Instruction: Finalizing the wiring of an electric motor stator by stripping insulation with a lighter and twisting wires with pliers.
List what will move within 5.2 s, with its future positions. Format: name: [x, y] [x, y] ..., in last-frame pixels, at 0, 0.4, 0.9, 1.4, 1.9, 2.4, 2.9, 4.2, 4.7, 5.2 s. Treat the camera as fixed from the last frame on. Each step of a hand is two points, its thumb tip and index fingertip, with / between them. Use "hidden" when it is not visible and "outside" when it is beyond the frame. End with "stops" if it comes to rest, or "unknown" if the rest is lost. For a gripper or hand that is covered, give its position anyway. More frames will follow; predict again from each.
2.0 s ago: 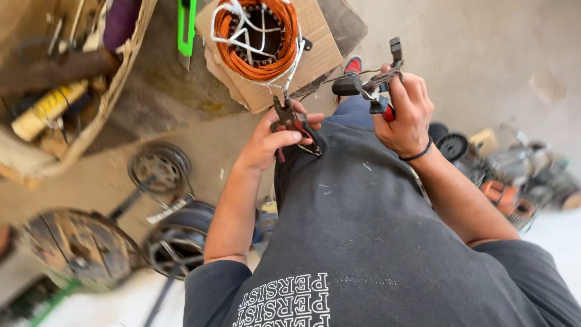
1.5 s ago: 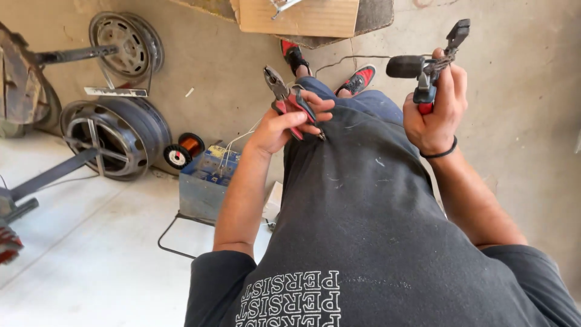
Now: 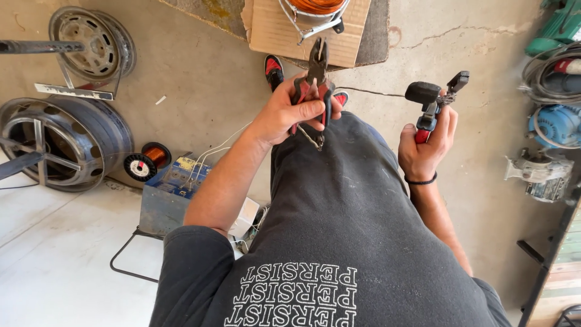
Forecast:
red and black combination pliers: [314, 84] [310, 81] [308, 72] [304, 75] [308, 66] [329, 76] [335, 72] stops
red-handled cutters gripping a black carbon block: [428, 114] [431, 113] [433, 108] [428, 108] [421, 106] [419, 108] [402, 107] [386, 95] stops
left hand: [327, 104]/[326, 97] [323, 99]/[325, 94] [313, 89]/[325, 88] [301, 88]/[321, 90] [305, 81]/[323, 85] [328, 108]/[341, 89] [330, 107]/[341, 86] [321, 102]/[334, 81] stops
right hand: [414, 127]/[437, 100] [417, 127]/[440, 97] [419, 124]/[443, 94] [415, 124]/[437, 94] [408, 122]/[431, 91] [407, 123]/[429, 95] [394, 115]/[424, 85] [382, 108]/[410, 74] stops

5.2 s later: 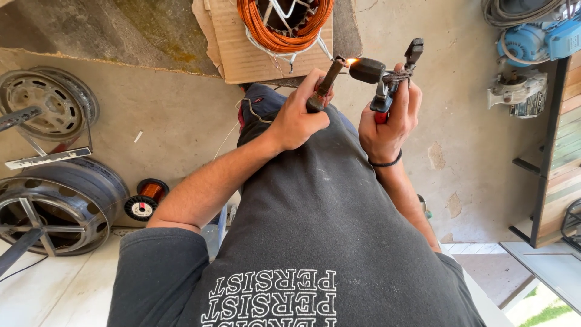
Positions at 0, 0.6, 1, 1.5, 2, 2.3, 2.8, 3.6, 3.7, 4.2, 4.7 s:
red and black combination pliers: [325, 86] [325, 85] [325, 86] [324, 86] [324, 86] [324, 86] [313, 92] [319, 85] stops
left hand: [320, 118]/[328, 97] [321, 119]/[329, 96] [320, 119]/[328, 97] [321, 119]/[328, 97] [320, 120]/[327, 97] [320, 118]/[328, 96] [314, 126]/[322, 105] [310, 114]/[325, 87] [310, 114]/[325, 88] [308, 114]/[320, 86] [309, 113]/[320, 83]

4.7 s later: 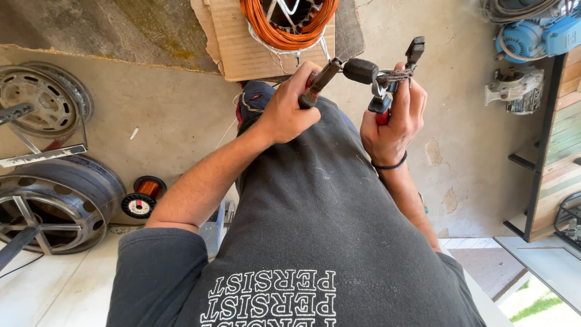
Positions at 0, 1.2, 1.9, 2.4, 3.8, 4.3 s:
red and black combination pliers: [320, 84] [321, 84] [320, 85] [319, 86] [332, 140] [386, 94]
red-handled cutters gripping a black carbon block: [379, 94] [385, 93] [384, 91] [387, 93] [432, 98] [468, 79]
left hand: [311, 111]/[322, 81] [312, 110]/[324, 76] [312, 111]/[324, 79] [309, 113]/[317, 91] [340, 162]/[342, 115] [396, 120]/[410, 64]
right hand: [382, 107]/[402, 67] [387, 107]/[405, 66] [387, 106]/[404, 63] [387, 112]/[406, 68] [429, 120]/[427, 95] [453, 106]/[469, 72]

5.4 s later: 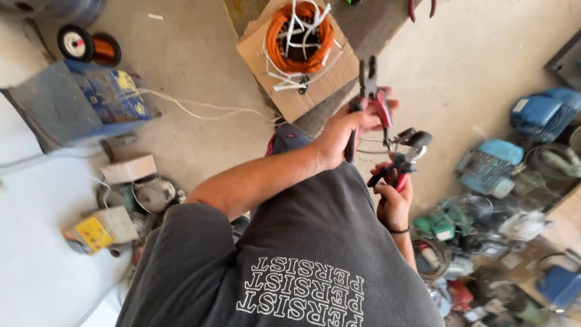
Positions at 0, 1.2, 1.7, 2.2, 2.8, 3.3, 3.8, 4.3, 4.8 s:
red and black combination pliers: [369, 98] [364, 79] [358, 82] [359, 77] [352, 81] [325, 82] [330, 82] [341, 77] [351, 77]
red-handled cutters gripping a black carbon block: [402, 163] [413, 139] [433, 139] [432, 141] [434, 139] [428, 131] [448, 96] [446, 30] [428, 20]
left hand: [379, 117]/[390, 91] [375, 89]/[381, 68] [371, 94]/[371, 78] [368, 84]/[373, 68] [365, 92]/[369, 83] [321, 109]/[315, 103] [331, 108]/[328, 90] [346, 105]/[349, 90] [373, 90]/[371, 85]
right hand: [375, 186]/[389, 158] [394, 169]/[397, 146] [406, 170]/[416, 133] [405, 172]/[416, 136] [406, 170]/[417, 134] [411, 167]/[415, 130] [422, 138]/[426, 94] [435, 87]/[419, 41] [436, 62]/[407, 41]

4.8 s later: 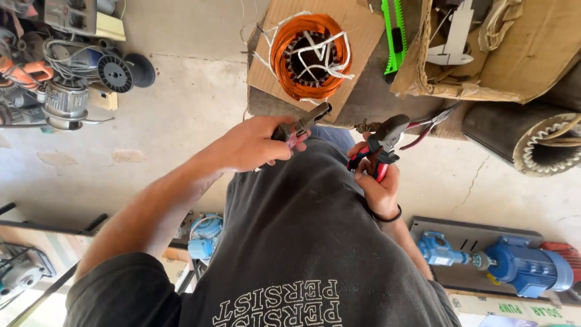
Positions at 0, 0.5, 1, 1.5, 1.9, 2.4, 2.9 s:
red-handled cutters gripping a black carbon block: [381, 149] [381, 155] [364, 147] [358, 145] stops
left hand: [295, 154]/[304, 144] [287, 150]/[296, 133] [287, 149]/[297, 128] [286, 151]/[299, 127] stops
right hand: [354, 175]/[360, 142] [356, 175]/[365, 147] [349, 167]/[372, 139] stops

